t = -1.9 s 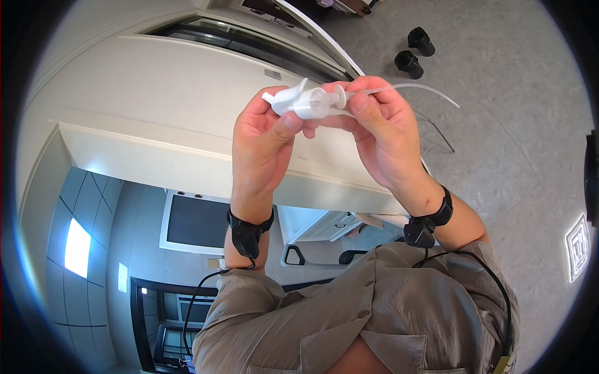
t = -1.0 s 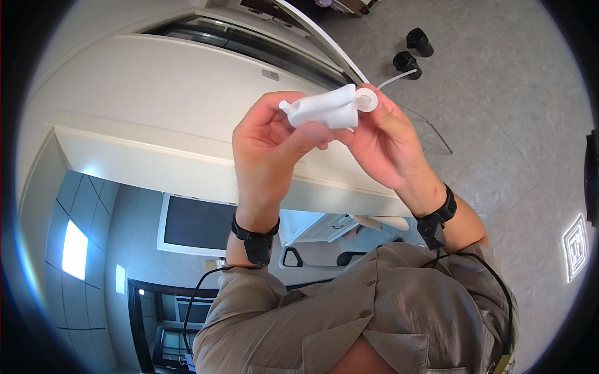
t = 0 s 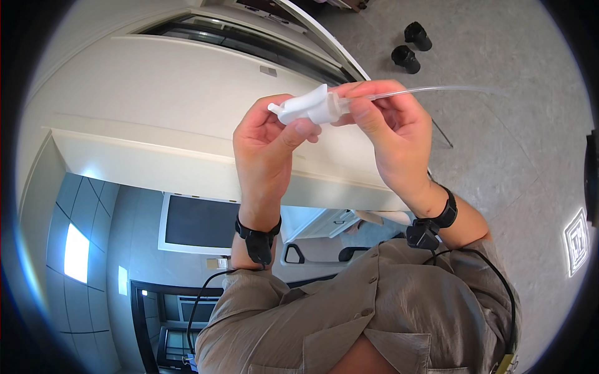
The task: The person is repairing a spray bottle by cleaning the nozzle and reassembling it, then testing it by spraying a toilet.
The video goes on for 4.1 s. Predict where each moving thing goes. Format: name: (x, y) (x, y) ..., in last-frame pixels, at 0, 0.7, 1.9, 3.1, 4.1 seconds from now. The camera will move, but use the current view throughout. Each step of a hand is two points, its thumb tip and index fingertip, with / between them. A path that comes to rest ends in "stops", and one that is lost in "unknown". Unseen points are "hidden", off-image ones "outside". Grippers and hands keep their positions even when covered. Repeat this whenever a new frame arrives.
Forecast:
white spray nozzle with clear dip tube: (312, 108) (302, 120) (289, 177) (320, 258) (333, 268)
left hand: (302, 121)/(295, 97) (295, 129)/(294, 109) (283, 179)/(293, 160) (320, 261)/(316, 255) (333, 274)/(332, 271)
right hand: (357, 105)/(348, 89) (336, 120)/(329, 113) (314, 196)/(320, 181) (339, 249)/(341, 246) (349, 270)/(351, 265)

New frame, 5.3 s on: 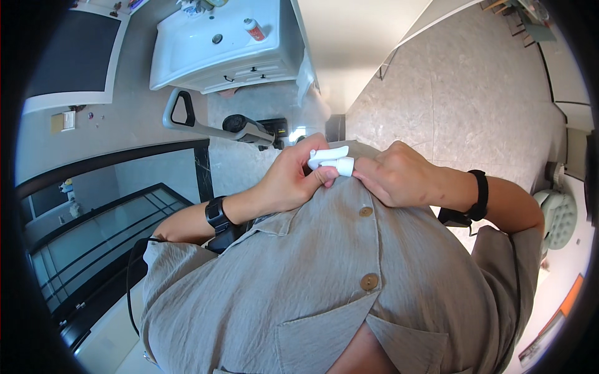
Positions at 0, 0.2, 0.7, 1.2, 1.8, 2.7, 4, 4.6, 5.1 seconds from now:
white spray nozzle with clear dip tube: (333, 161) (333, 162) (332, 167) (323, 146) (334, 152) (340, 148) (346, 151) (345, 154) (339, 159)
left hand: (338, 171)/(330, 167) (337, 171)/(328, 165) (337, 176)/(333, 165) (328, 151)/(333, 138) (333, 162)/(338, 143) (332, 160)/(342, 135) (338, 162)/(346, 139) (340, 163)/(346, 138) (337, 166)/(342, 148)
right hand: (358, 180)/(363, 173) (357, 178)/(364, 172) (356, 179)/(365, 173) (351, 153)/(365, 141) (379, 164)/(385, 157) (393, 157)/(404, 153) (392, 162)/(400, 158) (390, 162)/(399, 160) (398, 171)/(400, 166)

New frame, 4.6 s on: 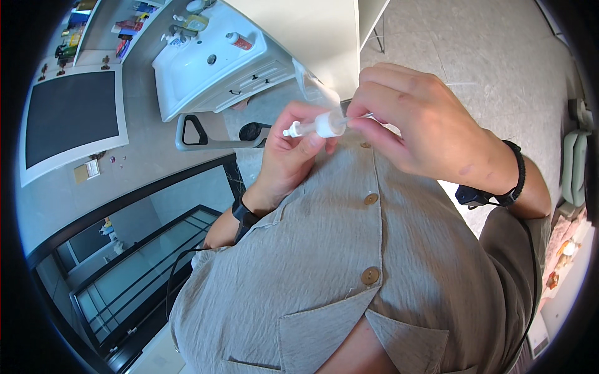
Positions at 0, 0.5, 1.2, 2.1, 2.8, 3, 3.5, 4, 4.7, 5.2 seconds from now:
white spray nozzle with clear dip tube: (318, 126) (316, 133) (320, 125) (314, 101) (314, 106) (310, 105) (302, 96) (306, 110) (303, 117) (319, 129)
left hand: (318, 137)/(322, 112) (320, 141)/(323, 123) (321, 131)/(325, 110) (319, 103)/(326, 103) (332, 120)/(327, 83) (339, 121)/(330, 92) (326, 105)/(316, 87) (331, 120)/(326, 107) (333, 125)/(332, 113) (338, 137)/(333, 130)
right hand: (366, 121)/(372, 116) (379, 129)/(378, 122) (368, 132)/(368, 122) (361, 106)/(359, 104) (348, 109)/(352, 117) (344, 111)/(348, 117) (349, 107)/(327, 73) (351, 117)/(319, 47) (377, 124)/(376, 117) (364, 130)/(364, 128)

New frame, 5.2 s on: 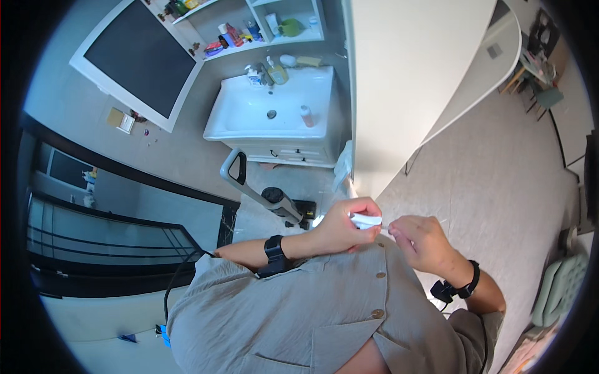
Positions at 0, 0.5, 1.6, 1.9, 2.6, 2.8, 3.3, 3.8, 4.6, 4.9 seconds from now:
white spray nozzle with clear dip tube: (368, 222) (351, 212) (296, 160) (304, 163) (423, 204) (439, 212) (377, 197) (294, 176) (484, 217) (532, 195)
left hand: (378, 231)/(377, 225) (360, 222)/(360, 217) (309, 164)/(310, 163) (316, 169)/(318, 168) (430, 214)/(430, 207) (448, 222)/(447, 219) (385, 209)/(386, 198) (300, 182)/(307, 171) (488, 227)/(490, 226) (539, 202)/(537, 201)
right hand: (396, 232)/(397, 231) (374, 225)/(376, 224) (320, 171)/(314, 156) (327, 169)/(324, 165) (448, 210)/(449, 210) (461, 218)/(462, 218) (407, 196)/(410, 196) (318, 175)/(319, 173) (492, 232)/(495, 228) (537, 209)/(538, 206)

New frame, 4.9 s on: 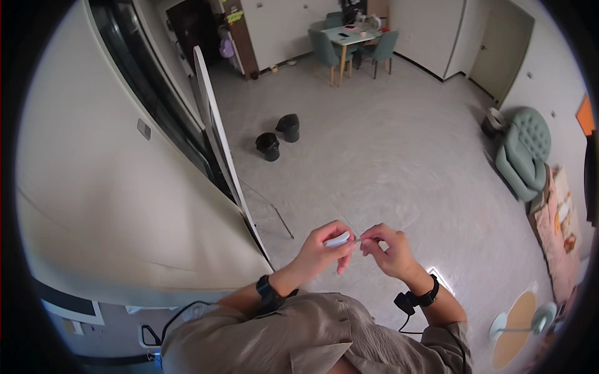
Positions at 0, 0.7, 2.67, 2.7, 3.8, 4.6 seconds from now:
white spray nozzle with clear dip tube: (339, 240) (343, 51) (219, 28) (217, 28) (200, 30) (209, 26)
left hand: (353, 242)/(351, 241) (345, 57)/(346, 54) (222, 27)/(221, 27) (220, 27)/(219, 28) (201, 29)/(201, 29) (210, 26)/(210, 26)
right hand: (364, 242)/(364, 238) (354, 54)/(353, 48) (223, 26)/(223, 25) (221, 26)/(221, 25) (229, 31)/(231, 28) (223, 32)/(225, 30)

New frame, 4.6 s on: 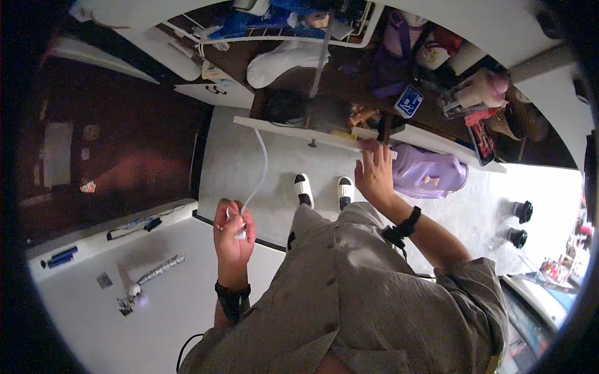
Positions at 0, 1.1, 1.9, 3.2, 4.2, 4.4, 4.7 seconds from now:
white spray nozzle with clear dip tube: (238, 224) (235, 152) (452, 253) (563, 241) hidden hidden hidden
yellow-handled screwdriver: (343, 136) (352, 111) (491, 277) (561, 256) hidden hidden hidden
left hand: (238, 214)/(232, 212) (246, 152)/(245, 151) (459, 263)/(451, 265) (563, 247)/(560, 247) unknown
right hand: (362, 163)/(363, 141) (368, 103)/(359, 92) (495, 275)/(497, 261) (559, 255)/(559, 253) unknown

